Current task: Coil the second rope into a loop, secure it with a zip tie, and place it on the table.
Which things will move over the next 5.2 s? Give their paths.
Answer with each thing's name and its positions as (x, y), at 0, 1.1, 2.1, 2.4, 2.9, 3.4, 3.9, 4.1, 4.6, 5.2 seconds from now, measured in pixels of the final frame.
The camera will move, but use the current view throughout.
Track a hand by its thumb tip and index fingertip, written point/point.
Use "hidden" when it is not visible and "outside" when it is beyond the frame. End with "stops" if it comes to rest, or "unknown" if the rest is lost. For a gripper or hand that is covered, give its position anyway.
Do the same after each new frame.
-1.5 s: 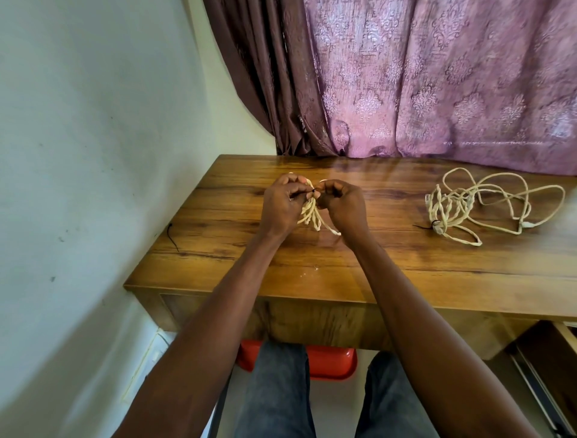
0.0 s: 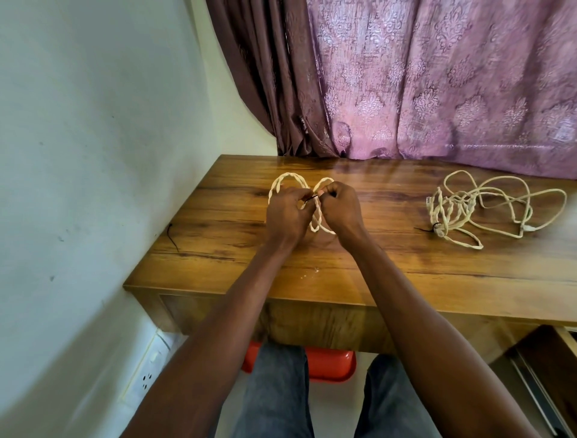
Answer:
twisted cream rope: (307, 197) (307, 199) (307, 206) (303, 200) (308, 191) (311, 194) (325, 205) (335, 204) (367, 206) (380, 205)
black zip tie: (313, 196) (313, 198) (313, 198) (308, 195) (312, 191) (320, 192) (308, 184) (313, 182) (356, 186) (374, 187)
left hand: (313, 196)/(311, 191) (319, 202)/(308, 195) (312, 198)/(309, 190) (310, 193)/(312, 190) (311, 190)/(313, 185) (320, 191)/(317, 188) (317, 191)/(320, 186) (321, 191)/(326, 183) (356, 205)/(354, 197) (364, 196)/(365, 200)
right hand: (325, 197)/(317, 199) (318, 199)/(316, 200) (327, 203)/(319, 201) (314, 180)/(315, 204) (323, 188)/(320, 197) (328, 192)/(327, 197) (324, 199)/(355, 164) (334, 212)/(340, 185) (372, 198)/(374, 203) (401, 199)/(397, 199)

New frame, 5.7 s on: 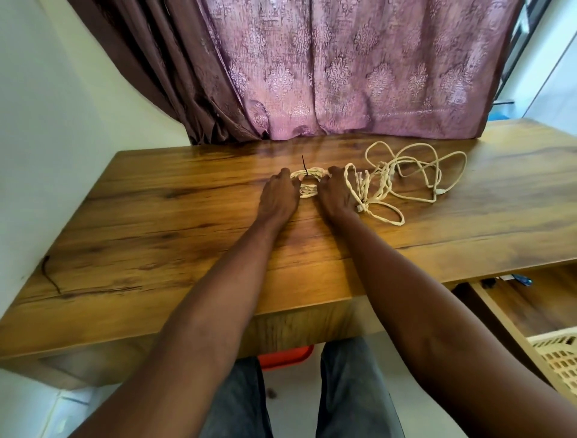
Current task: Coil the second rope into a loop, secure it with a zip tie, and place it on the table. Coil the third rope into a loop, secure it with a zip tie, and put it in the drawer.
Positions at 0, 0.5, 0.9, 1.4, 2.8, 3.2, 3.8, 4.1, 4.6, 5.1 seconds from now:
twisted cream rope: (309, 182) (306, 172) stops
smooth cream rope: (419, 170) (419, 170) (419, 170) (419, 164) (350, 245) (209, 237) (193, 223) (207, 218) (199, 228) (176, 227)
right hand: (330, 176)/(336, 169) (321, 183)/(334, 157) (333, 175)/(324, 163) (426, 190)/(431, 183) (354, 169)/(342, 161) (212, 159)/(207, 168) (155, 156)/(141, 147) (225, 135)/(222, 136) (178, 143)/(171, 155) (191, 185)/(193, 183)

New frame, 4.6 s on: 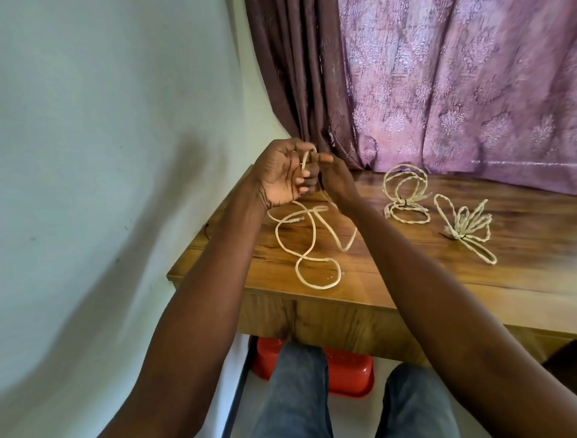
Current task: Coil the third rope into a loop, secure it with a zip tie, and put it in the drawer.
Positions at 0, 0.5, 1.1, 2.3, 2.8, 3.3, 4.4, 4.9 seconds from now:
smooth cream rope: (312, 226) (294, 222) (312, 240) (276, 244) (290, 212) (294, 214) (329, 207) (293, 203)
left hand: (313, 153)/(330, 164) (290, 142)/(283, 132) (302, 154)/(301, 143) (259, 84)/(243, 71) (297, 143)/(298, 165) (314, 111)/(316, 129) (294, 177)/(280, 215) (273, 104)/(279, 103)
right hand: (317, 160)/(308, 167) (319, 191)/(322, 189) (314, 206)/(310, 220) (283, 205)/(275, 203) (323, 116)/(320, 133) (315, 135)/(322, 160) (351, 145)/(342, 142) (297, 203)/(298, 212)

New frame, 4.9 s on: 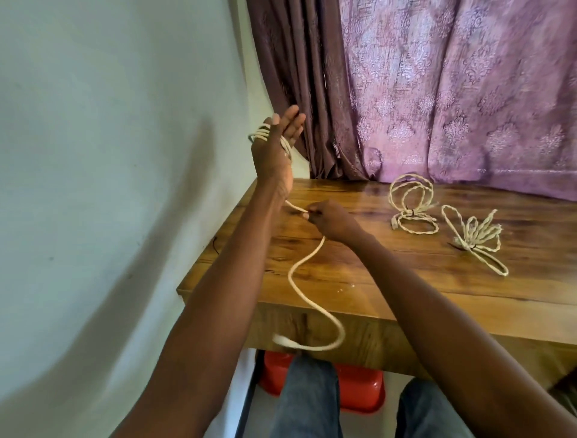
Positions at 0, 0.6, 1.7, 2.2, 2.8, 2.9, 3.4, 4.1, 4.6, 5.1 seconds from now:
smooth cream rope: (302, 217) (320, 201) (280, 174) (311, 194) (297, 174) (292, 177) (308, 200) (310, 224) (306, 219) (292, 227)
left hand: (281, 120)/(287, 119) (312, 187)/(310, 206) (293, 164)/(278, 147) (316, 171)/(322, 209) (290, 151)/(305, 149) (284, 150)/(299, 146) (310, 170)/(316, 205) (306, 224)/(311, 221) (305, 216)/(304, 212) (289, 210)/(286, 198)
right hand: (305, 216)/(306, 225) (327, 178)/(323, 185) (315, 232)/(313, 226) (338, 169)/(328, 162) (323, 194)/(321, 187) (327, 203)/(322, 202) (316, 199)/(311, 188) (305, 208)/(300, 209) (303, 217)/(307, 208) (287, 199)/(283, 203)

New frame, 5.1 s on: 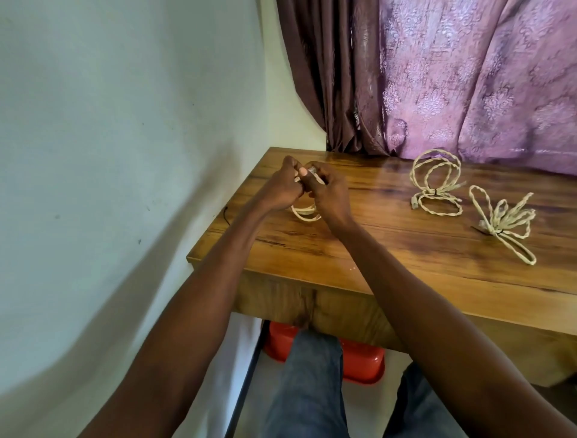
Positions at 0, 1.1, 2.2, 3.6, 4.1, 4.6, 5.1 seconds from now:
smooth cream rope: (307, 200) (226, 191) (327, 177) (326, 184) (336, 182) (339, 195) (342, 192)
black zip tie: (225, 215) (226, 222) (342, 181) (318, 168) (339, 167) (353, 172) (357, 170)
left hand: (305, 182)/(302, 169) (213, 168)/(216, 171) (321, 166)/(314, 166) (325, 181)/(322, 174) (329, 173)/(329, 164) (345, 176)/(344, 175) (347, 177)/(344, 181)
right hand: (304, 170)/(299, 173) (235, 219)/(228, 215) (330, 180)/(330, 182) (334, 183)/(331, 177) (349, 180)/(341, 180) (353, 176)/(348, 174) (357, 176)/(354, 171)

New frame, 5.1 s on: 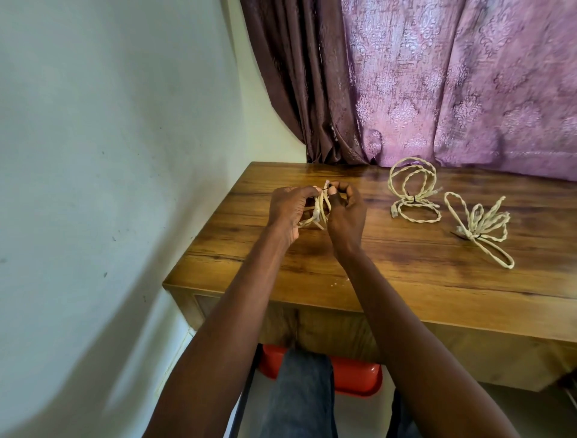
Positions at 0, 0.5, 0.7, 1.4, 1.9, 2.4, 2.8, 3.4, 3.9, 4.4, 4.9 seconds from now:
smooth cream rope: (318, 207) (319, 208) (318, 209) (320, 209) (321, 210) (319, 213) (322, 211) (319, 215) (324, 190) (327, 223) (326, 231)
black zip tie: (326, 187) (326, 187) (325, 189) (326, 189) (326, 190) (322, 192) (325, 195) (321, 200) (327, 198) (335, 202) (340, 200)
left hand: (321, 191)/(319, 196) (323, 192)/(322, 194) (322, 193)/(322, 194) (322, 195)/(322, 197) (325, 195)/(322, 199) (321, 197)/(320, 196) (324, 198)/(320, 190) (323, 205)/(319, 200) (323, 199)/(318, 192) (330, 212)/(328, 202) (339, 209)/(332, 210)
right hand: (332, 190)/(329, 185) (333, 191)/(329, 188) (330, 193)/(327, 190) (334, 195)/(330, 192) (334, 195)/(331, 191) (325, 197)/(327, 192) (329, 194)/(325, 198) (336, 205)/(329, 201) (335, 198)/(331, 199) (349, 200)/(345, 199) (352, 195)/(348, 191)

